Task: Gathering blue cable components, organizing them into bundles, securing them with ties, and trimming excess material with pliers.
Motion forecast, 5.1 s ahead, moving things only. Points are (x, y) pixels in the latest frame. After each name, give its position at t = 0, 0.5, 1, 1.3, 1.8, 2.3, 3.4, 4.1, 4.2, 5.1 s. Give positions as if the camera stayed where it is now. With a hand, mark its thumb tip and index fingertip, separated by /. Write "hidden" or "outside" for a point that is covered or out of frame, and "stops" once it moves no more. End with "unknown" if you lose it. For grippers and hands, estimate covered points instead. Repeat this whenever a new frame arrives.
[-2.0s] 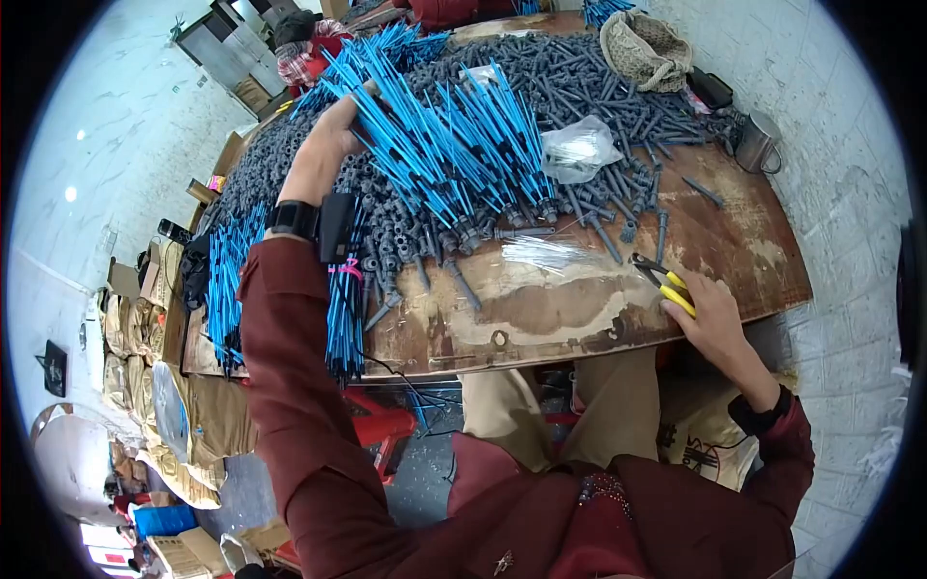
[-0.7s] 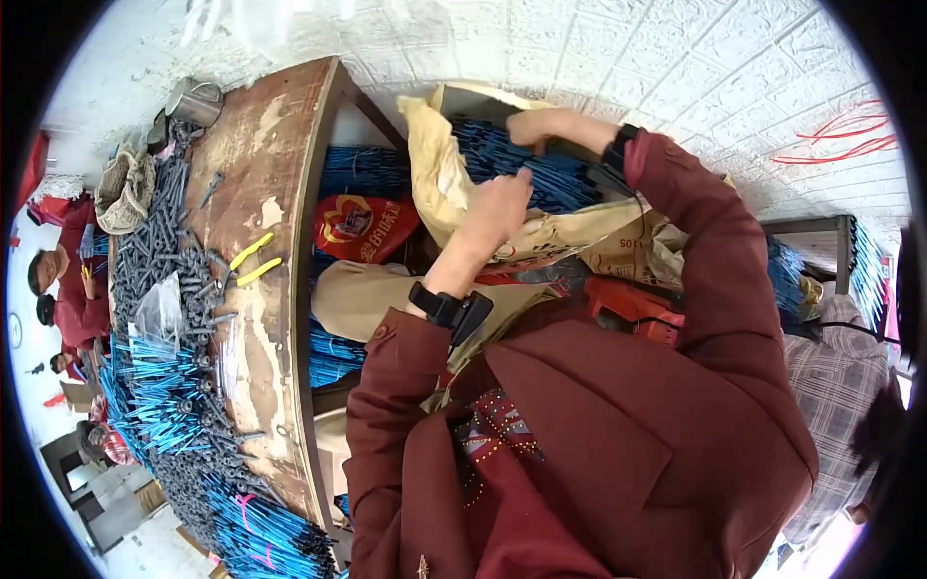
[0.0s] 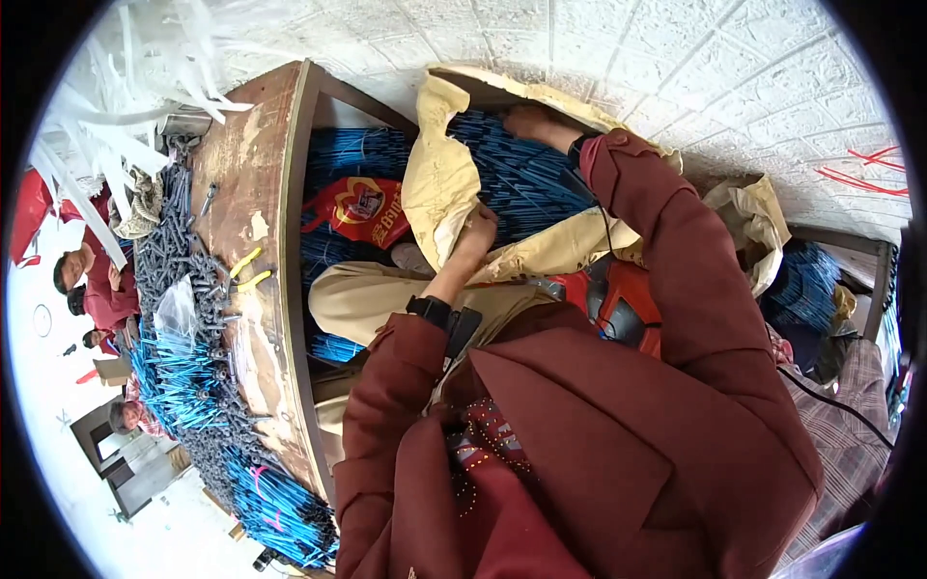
large bundle of blue cables with black tips: (521, 177) (539, 181) (544, 177) (559, 168) (570, 177) (583, 178) (596, 180) (540, 125) (537, 122) (280, 31)
large tan paper sack: (485, 210) (496, 200) (502, 197) (509, 189) (516, 194) (522, 190) (523, 189) (419, 245) stops
left hand: (496, 221)/(499, 220) (505, 223)/(513, 229) (504, 218)/(505, 219) (540, 217)/(534, 206) (549, 215)/(548, 213) (534, 241)/(540, 237) (545, 230)/(543, 208) (513, 184)/(548, 166) (512, 187)/(549, 165) (234, 377)/(279, 164)
right hand: (495, 127)/(505, 119) (508, 109)/(507, 96) (512, 120)/(516, 120) (556, 88)/(538, 93) (574, 109)/(550, 108) (575, 99)/(557, 106) (559, 125)/(541, 130) (553, 86)/(546, 91) (547, 75)/(541, 81) outside

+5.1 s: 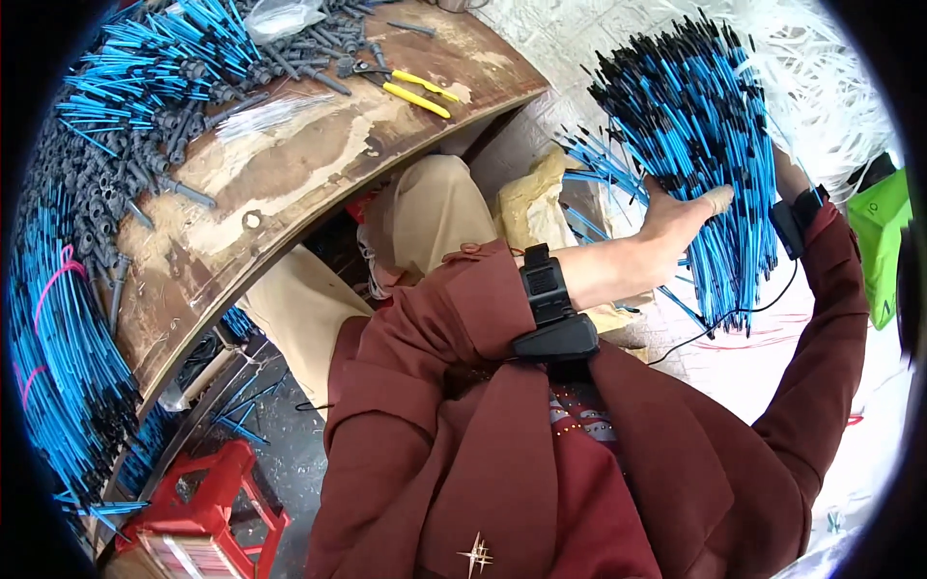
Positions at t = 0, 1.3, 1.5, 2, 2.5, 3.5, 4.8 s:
large bundle of blue cables with black tips: (698, 152) (465, 50) (475, 30) (499, 32) (490, 46) stops
small bunch of blue cables with black tips: hidden hidden hidden (540, 129) (517, 132) (660, 116) (663, 163)
left hand: (721, 190)/(681, 162) (471, 46)/(474, 37) (464, 41)/(476, 12) (471, 41)/(456, 20) (437, 50)/(432, 24) (398, 38)/(392, 21) (285, 172)/(337, 187)
right hand: (724, 129)/(701, 116) (453, 1)/(464, 14) outside (578, 87)/(575, 86) (508, 144)/(504, 146) (675, 57)/(662, 82) (665, 204)/(649, 181)

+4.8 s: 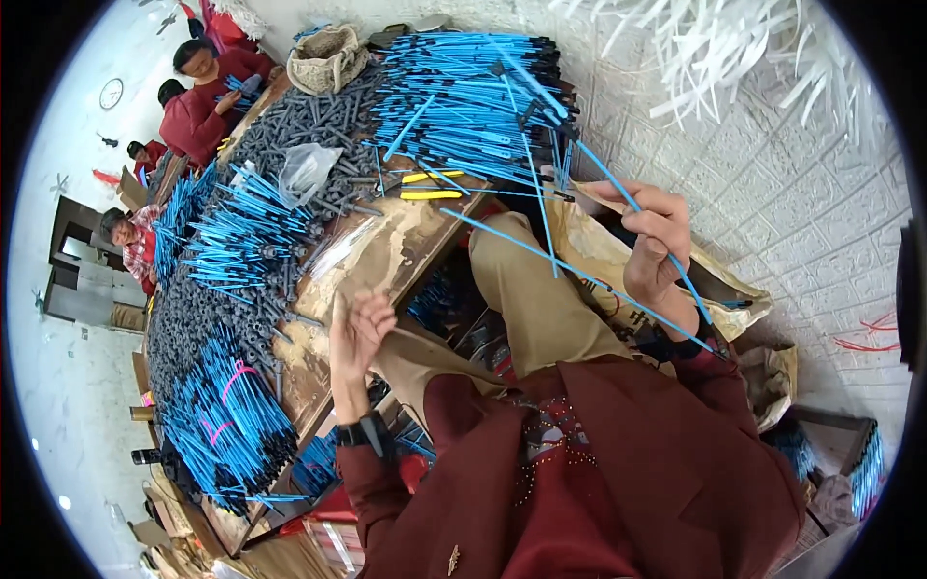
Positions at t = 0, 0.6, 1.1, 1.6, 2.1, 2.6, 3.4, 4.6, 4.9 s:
small bunch of blue cables with black tips: (616, 195) (510, 308) (455, 292) (420, 304) (436, 300) (442, 305) (467, 296) (480, 314) (430, 325)
large tan paper sack: (659, 287) (659, 287) (650, 280) (643, 266) stops
left hand: (347, 301)/(396, 289) (473, 275)/(484, 264) (413, 242)/(431, 236) (383, 286)/(390, 278) (405, 285)/(408, 274) (404, 282)/(407, 267) (429, 272)/(434, 259) (417, 248)/(447, 227) (369, 270)/(386, 243)
right hand: (641, 247)/(620, 219) (540, 361)/(547, 344) (619, 276)/(626, 244) (618, 190)/(622, 187) (592, 112)/(590, 117) (635, 105)/(629, 118) (601, 140)/(592, 144) (630, 337)/(613, 320) (537, 361)/(519, 359)

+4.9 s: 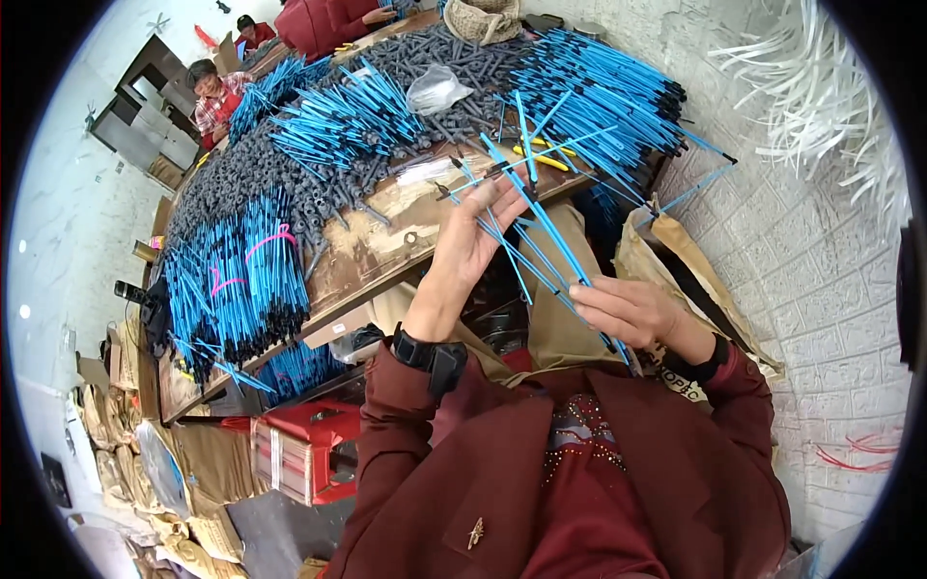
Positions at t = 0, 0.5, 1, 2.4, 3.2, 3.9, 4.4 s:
small bunch of blue cables with black tips: (519, 246) (491, 239) (546, 256) (587, 257) (574, 232) (569, 220) (569, 220)
left hand: (487, 177)/(505, 167) (487, 192)/(485, 177) (560, 225)/(550, 206) (592, 227)/(592, 225) (589, 175)/(595, 171) (588, 168)/(593, 164) (589, 168)/(595, 163)
right hand: (597, 317)/(586, 304) (590, 311)/(570, 297) (579, 264)/(575, 269) (720, 168)/(710, 169) (731, 187)/(714, 184) (776, 187)/(763, 183) (786, 160)/(790, 156)

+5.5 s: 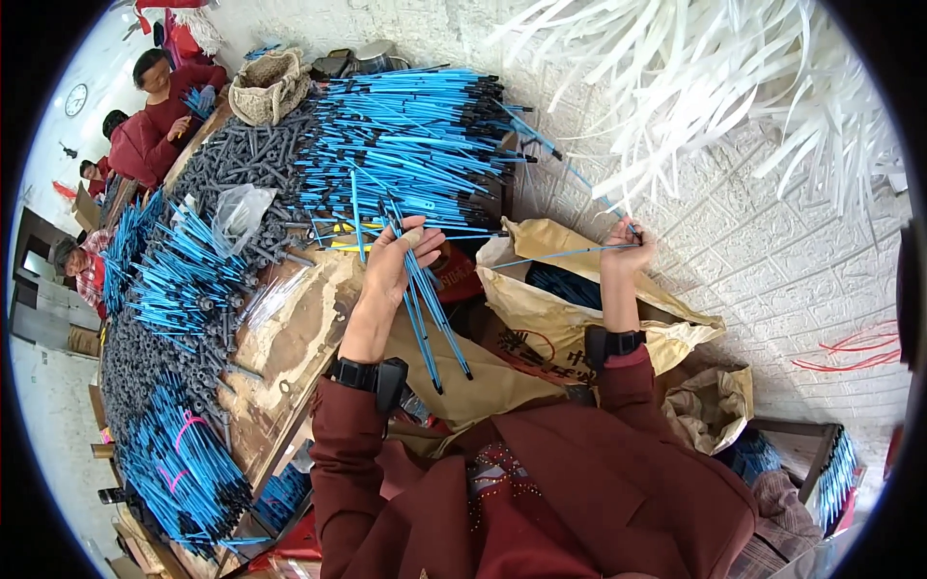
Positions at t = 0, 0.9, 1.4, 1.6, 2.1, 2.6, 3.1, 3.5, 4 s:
small bunch of blue cables with black tips: (420, 292) (370, 382) (307, 401) (300, 411) (326, 440) (330, 385) (321, 379) (324, 389) (318, 383)
left hand: (417, 229)/(422, 218) (335, 346)/(334, 326) (249, 373)/(245, 360) (241, 420)/(237, 406) (299, 408)/(297, 387) (314, 358)/(317, 343) (298, 354)/(298, 337) (305, 358)/(308, 343) (296, 355)/(295, 337)
right hand: (646, 231)/(638, 227) (562, 188)/(544, 194) (454, 301)/(431, 316) (428, 342)/(411, 359) (402, 261)/(368, 248) (443, 205)/(395, 201) (394, 207)/(378, 198) (361, 137)/(361, 131) (360, 120)/(367, 112)

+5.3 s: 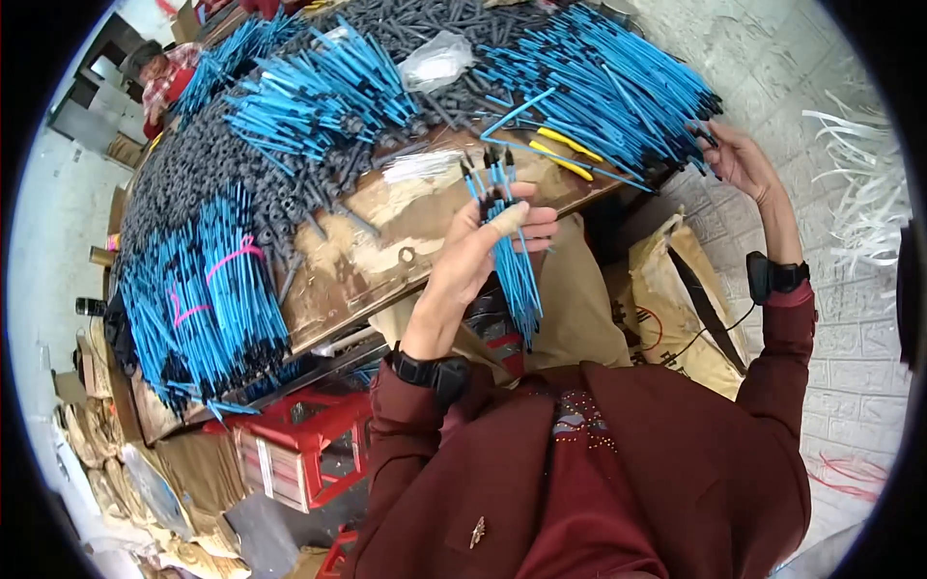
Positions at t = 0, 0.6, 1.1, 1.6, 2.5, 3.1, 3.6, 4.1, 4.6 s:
small bunch of blue cables with black tips: (507, 249) (449, 277) (400, 281) (453, 312) (452, 316) (441, 299) (448, 339) (431, 310) (427, 292)
left hand: (512, 209)/(519, 188) (436, 227)/(435, 208) (375, 222)/(365, 214) (414, 284)/(397, 265) (450, 285)/(449, 268) (423, 253)/(415, 242) (431, 310)/(424, 299) (412, 274)/(405, 252) (431, 247)/(416, 226)
right hand: (702, 122)/(685, 118) (596, 119)/(569, 122) (529, 308)/(516, 303) (545, 363)/(531, 360) (602, 219)/(596, 205) (570, 324)/(552, 311) (658, 144)/(657, 132) (706, 140)/(711, 139) (605, 281)/(604, 282)

